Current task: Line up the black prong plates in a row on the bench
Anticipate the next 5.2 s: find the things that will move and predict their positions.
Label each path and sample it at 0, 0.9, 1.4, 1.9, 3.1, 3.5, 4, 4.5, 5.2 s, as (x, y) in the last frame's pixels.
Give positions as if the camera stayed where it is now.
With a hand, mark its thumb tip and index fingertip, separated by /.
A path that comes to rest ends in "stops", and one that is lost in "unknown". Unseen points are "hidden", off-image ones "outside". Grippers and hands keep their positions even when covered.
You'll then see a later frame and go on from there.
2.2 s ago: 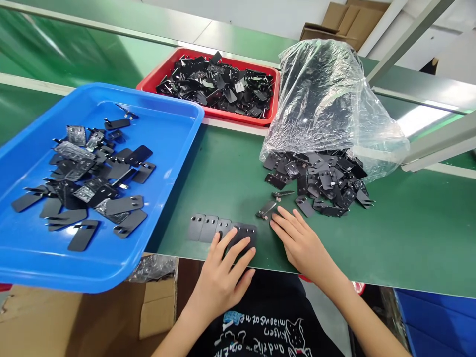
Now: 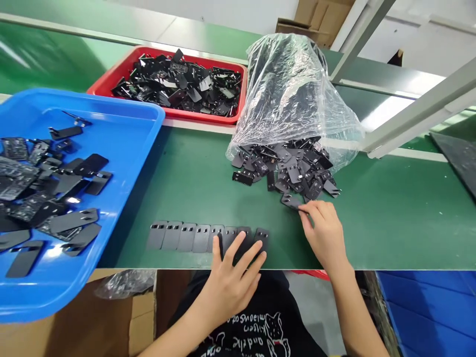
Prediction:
black prong plate: hidden hidden hidden hidden (250, 266) (255, 270) (230, 129) hidden hidden
left hand: (258, 271)/(266, 254) (205, 95)/(198, 84) (200, 83)/(191, 73) (254, 194)/(247, 193) (261, 302)/(244, 241) (267, 310)/(252, 243) (233, 145)/(224, 119) (225, 232)/(227, 205) (269, 272)/(276, 260)

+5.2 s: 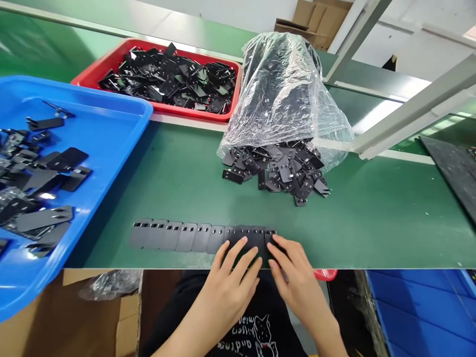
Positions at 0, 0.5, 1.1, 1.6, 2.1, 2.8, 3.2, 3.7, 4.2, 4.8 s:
black prong plate: hidden (301, 208) (297, 237) hidden hidden hidden hidden hidden hidden hidden
black prong plate: hidden hidden hidden (316, 205) (295, 226) hidden hidden hidden hidden hidden
black prong plate: hidden hidden (335, 187) (335, 187) (335, 187) (335, 187) (335, 187) (326, 201) (321, 204) (341, 235)
left hand: (254, 275)/(263, 263) (265, 275)/(275, 261) (287, 258)/(292, 246) (293, 261)/(288, 238) (299, 266)/(296, 240) (304, 261)/(296, 234) (307, 264)/(304, 239) (306, 262)/(304, 239) (323, 265)/(321, 241) (315, 266)/(321, 247)
right hand: (276, 262)/(266, 246) (303, 229)/(295, 218) (305, 242)/(292, 240) (308, 221)/(304, 208) (306, 231)/(303, 229) (315, 246)/(306, 238) (327, 226)/(317, 213) (334, 219)/(318, 212) (318, 201)/(319, 205) (341, 252)/(342, 237)

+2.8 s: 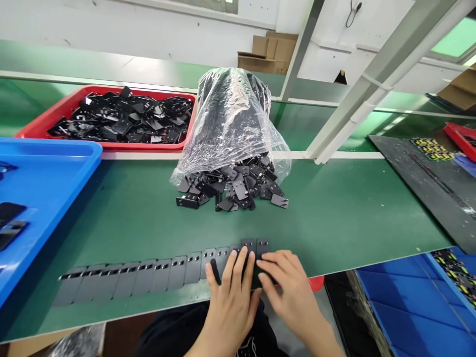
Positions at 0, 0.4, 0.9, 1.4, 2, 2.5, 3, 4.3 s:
black prong plate: (280, 201) (280, 201) (274, 218) (270, 221) (291, 251) (289, 246) (292, 243) (292, 249)
left hand: (262, 285)/(253, 256) (267, 286)/(263, 259) (267, 284)/(264, 259) (282, 284)/(280, 258) (276, 287)/(280, 265) (277, 279)/(282, 265) (278, 277)/(283, 264) (248, 286)/(259, 315)
right hand: (267, 266)/(261, 259) (283, 241)/(274, 229) (291, 232)/(277, 227) (274, 217)/(276, 220) (300, 267)/(297, 250) (291, 257)/(294, 252) (306, 253)/(296, 244) (306, 258)/(303, 244)

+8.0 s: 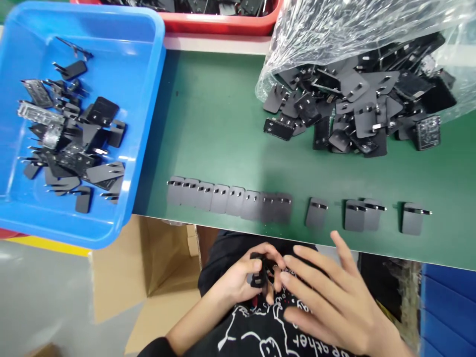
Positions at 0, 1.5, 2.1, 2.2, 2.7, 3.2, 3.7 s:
bunch of black prong plates: (261, 272) (245, 245) (222, 267) (220, 266) (213, 261) (197, 269) (185, 264)
left hand: (260, 261)/(273, 255) (249, 225)/(258, 232) (225, 249)/(236, 255) (224, 250)/(232, 256) (215, 259)/(223, 247) (187, 284)/(218, 254) (187, 271)/(211, 242)
right hand: (286, 306)/(282, 280) (259, 235)/(264, 213) (257, 270)/(253, 260) (260, 257)/(255, 248) (227, 220)/(230, 199) (191, 280)/(198, 262) (192, 263)/(191, 242)

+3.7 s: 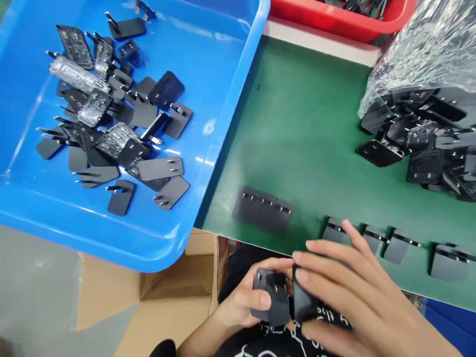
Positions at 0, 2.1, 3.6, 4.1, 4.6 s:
bunch of black prong plates: (273, 297) outside (439, 155) hidden hidden
right hand: (297, 302)/(289, 272) outside outside unknown

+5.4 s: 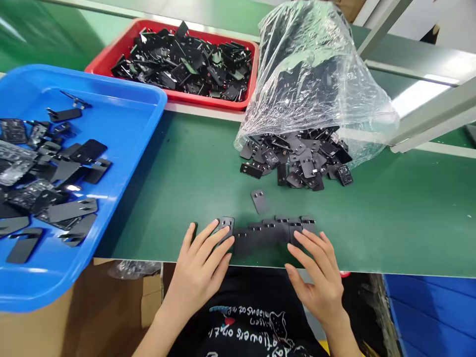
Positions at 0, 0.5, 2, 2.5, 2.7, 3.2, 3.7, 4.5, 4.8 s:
black prong plate: (308, 225) hidden (328, 227) (328, 227) (328, 227) (328, 227) hidden hidden hidden
set of four black prong plates: (242, 238) (236, 239) (261, 227) (242, 240) (238, 255) (237, 255) (218, 221) (242, 257) (243, 246)
left hand: (223, 256)/(237, 242) (228, 273)/(243, 257) (229, 258)/(243, 251) (207, 273)/(221, 268) (212, 275)/(224, 272) (202, 249)/(229, 243) (177, 197)/(243, 195) (215, 213)/(267, 263) (207, 206)/(290, 225)
right hand: (293, 258)/(290, 247) (268, 196)/(269, 189) (310, 258)/(321, 227) (221, 268)/(233, 226) (222, 278)/(233, 239) (207, 302)/(228, 246) outside/(284, 348) (250, 303)/(250, 270) (276, 283)/(305, 237)

